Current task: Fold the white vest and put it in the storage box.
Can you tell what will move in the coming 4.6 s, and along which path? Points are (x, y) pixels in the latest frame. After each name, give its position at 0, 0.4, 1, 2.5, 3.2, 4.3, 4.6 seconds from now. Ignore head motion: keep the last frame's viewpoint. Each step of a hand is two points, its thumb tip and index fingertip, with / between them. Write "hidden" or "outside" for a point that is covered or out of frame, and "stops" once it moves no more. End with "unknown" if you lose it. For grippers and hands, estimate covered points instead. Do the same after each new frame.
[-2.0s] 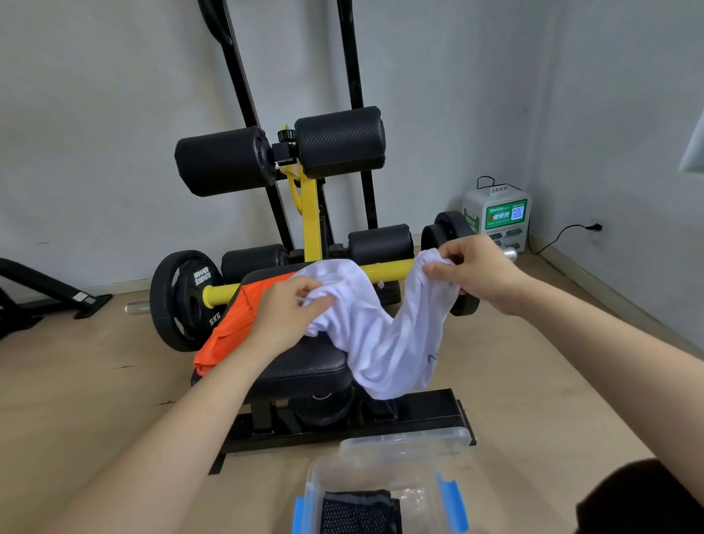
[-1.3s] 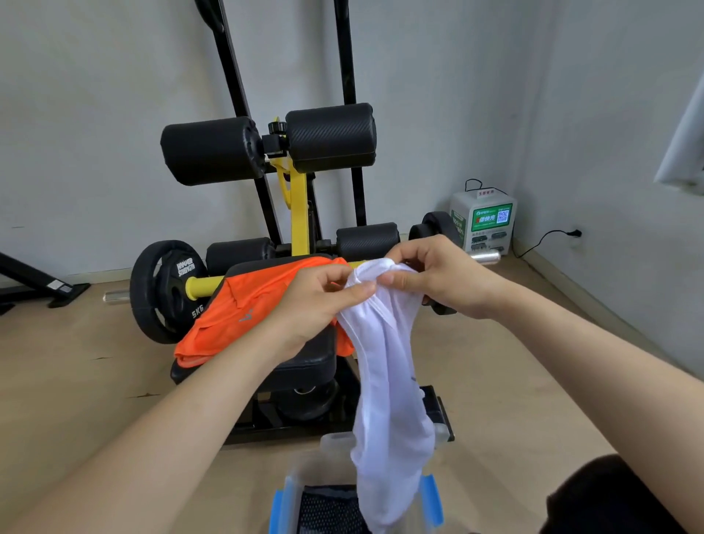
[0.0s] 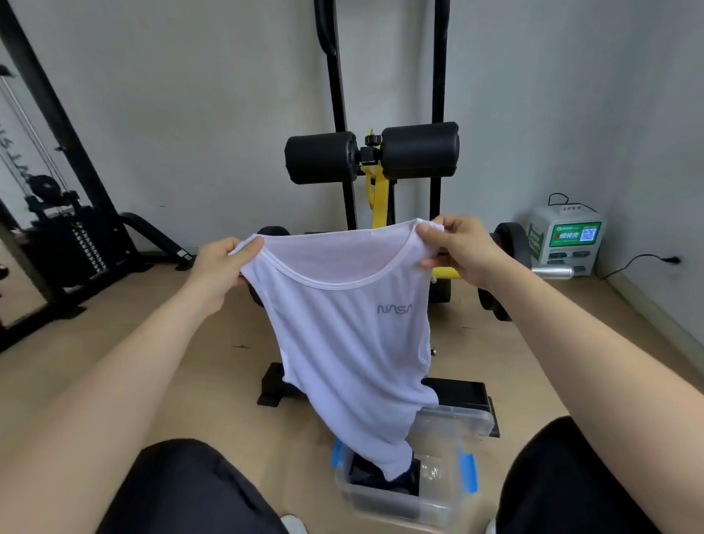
white vest: (352, 336) (338, 335) (344, 296) (351, 309) (353, 296) (357, 292) (354, 288)
left hand: (261, 236)/(246, 258) (250, 208)/(250, 222) (262, 192)/(266, 199) (295, 263)/(301, 266) (366, 333)/(373, 322) (395, 325)/(391, 335) (383, 312)/(388, 321)
right hand: (417, 229)/(423, 238) (419, 191)/(427, 210) (398, 172)/(400, 180) (421, 259)/(410, 254) (407, 365)/(412, 357) (415, 317)/(414, 316) (390, 333)/(389, 316)

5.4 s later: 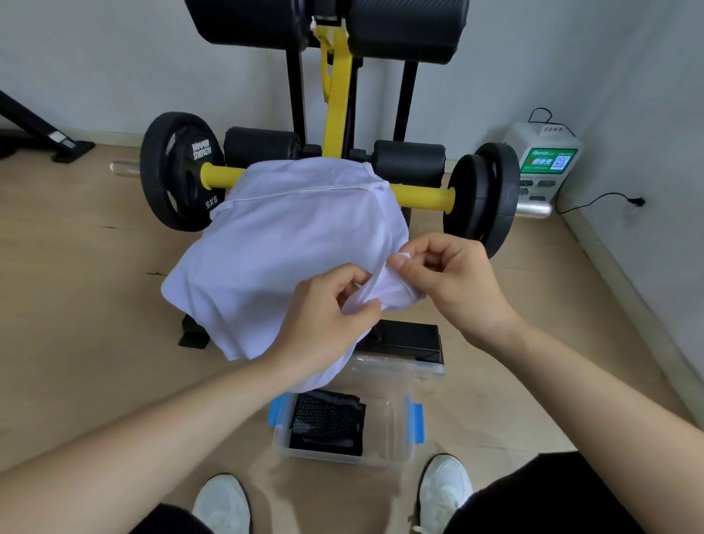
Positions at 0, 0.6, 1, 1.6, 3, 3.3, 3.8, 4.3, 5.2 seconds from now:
white vest: (292, 255) (313, 253) (312, 253) (317, 242) (286, 214) (266, 231) (265, 239) (272, 227) (275, 227)
left hand: (379, 301)/(375, 297) (319, 294)/(332, 298) (312, 291)/(317, 285) (278, 200)/(279, 202) (219, 293)/(219, 291) (177, 256)/(182, 260) (130, 215)/(135, 201) (182, 304)/(165, 312) (138, 300)/(144, 287)
right hand: (393, 258)/(400, 268) (427, 223)/(431, 238) (430, 229)/(433, 241) (414, 206)/(412, 215) (256, 262)/(238, 244) (258, 243)/(264, 231) (260, 192)/(241, 170) (273, 300)/(265, 269) (285, 293)/(276, 255)

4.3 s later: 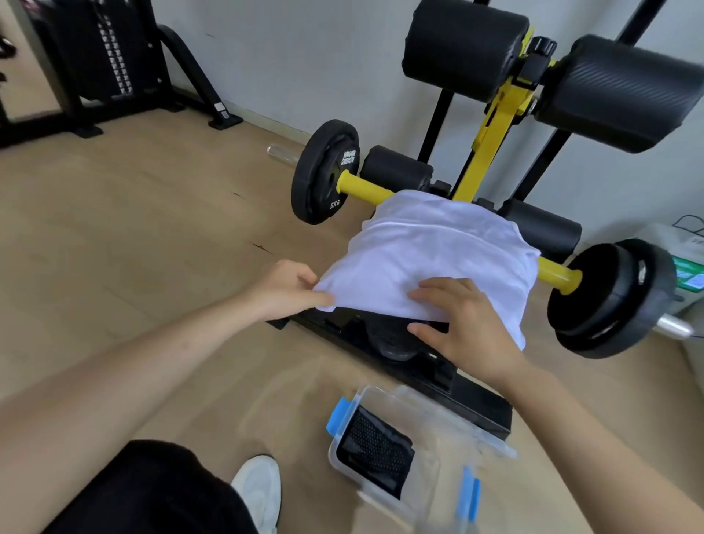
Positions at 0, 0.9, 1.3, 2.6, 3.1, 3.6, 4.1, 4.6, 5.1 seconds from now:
white vest: (435, 262) (442, 264) (452, 266) (473, 262) (469, 261) (460, 283) (463, 248) (478, 255) (481, 247)
left hand: (332, 300)/(308, 300) (298, 283)/(304, 273) (377, 324)/(371, 298) (370, 258)/(374, 259) (355, 248)/(363, 256) (357, 237)/(373, 244) (398, 168)/(408, 174) (438, 231)/(441, 222) (411, 240)/(419, 242)
right hand: (412, 328)/(412, 297) (428, 328)/(431, 290) (496, 350)/(499, 326) (488, 322)/(492, 325) (538, 319)/(534, 325) (568, 303)/(560, 308) (590, 250)/(581, 250) (543, 282)/(542, 265) (527, 306)/(531, 306)

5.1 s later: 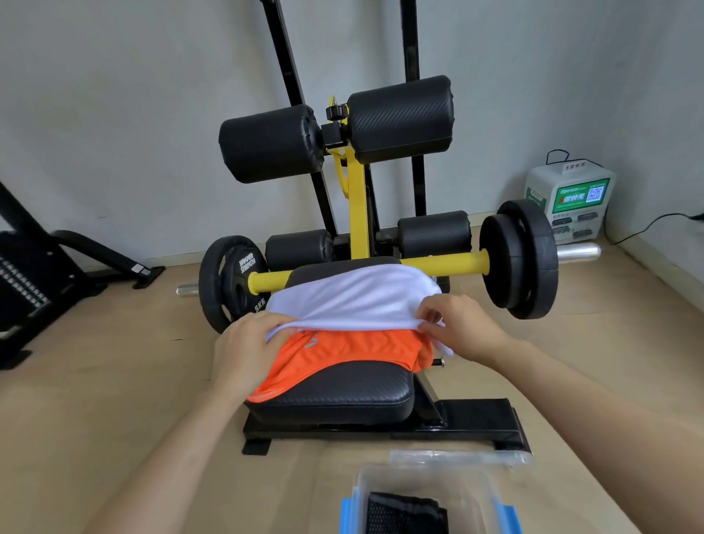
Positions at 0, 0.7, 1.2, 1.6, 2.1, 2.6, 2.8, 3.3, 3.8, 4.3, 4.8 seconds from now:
white vest: (352, 299) (358, 350) (352, 347) (364, 344) (358, 347) (340, 350) (330, 340) (314, 352) (339, 328) (357, 339) (338, 346)
left hand: (291, 328)/(299, 325) (326, 392)/(332, 367) (402, 422)/(408, 379) (404, 427)/(410, 381) (440, 372)/(430, 333) (356, 347)/(357, 343) (313, 332)/(310, 329) (296, 352)/(292, 334) (334, 348)/(343, 321) (350, 337)/(350, 298) (266, 378)/(272, 347)
right hand: (421, 326)/(421, 325) (451, 375)/(457, 379) (429, 378)/(418, 392) (470, 354)/(459, 352) (456, 328)/(451, 320) (409, 349)/(401, 336) (386, 383)/(376, 349) (351, 347)/(353, 310) (404, 299)/(385, 271) (416, 326)/(405, 298) (388, 335)/(389, 301)

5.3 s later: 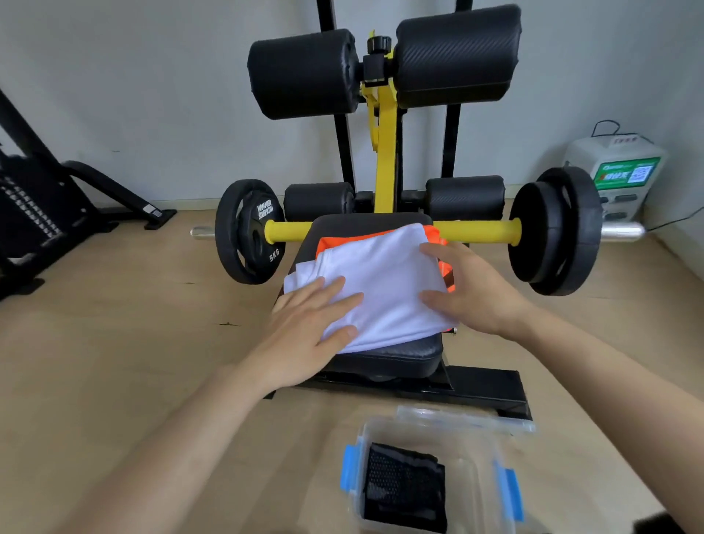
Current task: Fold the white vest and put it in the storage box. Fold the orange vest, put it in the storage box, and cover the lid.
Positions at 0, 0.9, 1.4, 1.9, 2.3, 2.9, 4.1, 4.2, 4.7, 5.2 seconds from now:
white vest: (374, 290) (375, 304) (334, 314) (340, 315) (328, 310) (326, 317) (418, 497) (416, 480) (409, 491) (409, 491)
left hand: (353, 328)/(363, 295) (341, 329)/(345, 313) (307, 341)/(311, 318) (328, 316)/(312, 324) (303, 315)/(284, 299) (318, 344)/(324, 308) (386, 475)/(374, 465) (384, 459)/(375, 451) (392, 470)/(398, 463) (410, 386)/(418, 376)
right hand: (424, 291)/(421, 244) (417, 281)/(396, 233) (347, 338)/(327, 284) (367, 334)/(356, 297) (352, 326)/(355, 277) (342, 343)/(333, 288) (447, 465)/(449, 460) (442, 449)/(446, 449) (451, 454)/(451, 450) (470, 363)/(471, 366)

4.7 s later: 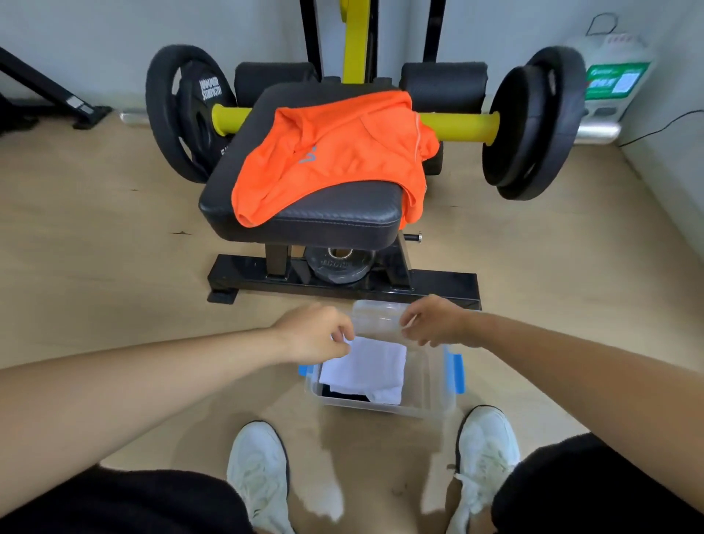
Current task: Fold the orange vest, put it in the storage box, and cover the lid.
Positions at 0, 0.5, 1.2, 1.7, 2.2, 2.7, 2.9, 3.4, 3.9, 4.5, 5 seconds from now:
orange vest: (339, 149) (339, 149) (340, 142) (336, 179) (352, 207) (343, 234) (343, 238) (372, 246) (356, 265) (377, 254) (457, 227)
left hand: (345, 345)/(351, 340) (359, 235)/(369, 226) (265, 184)/(258, 179) (239, 162)/(240, 163) (316, 242)/(299, 176) (287, 178)/(293, 166) (286, 168)/(268, 164) (310, 224)/(297, 251) (301, 194)/(302, 191) (360, 238)/(352, 221) (384, 304)/(380, 298)
right hand: (404, 333)/(405, 331) (428, 225)/(429, 227) (385, 184)/(393, 174) (379, 194)/(377, 149) (364, 192)/(368, 186) (323, 220)/(318, 164) (344, 187)/(345, 186) (381, 170)/(383, 176) (360, 195)/(370, 174) (378, 118)/(389, 131) (530, 32)/(534, 39)

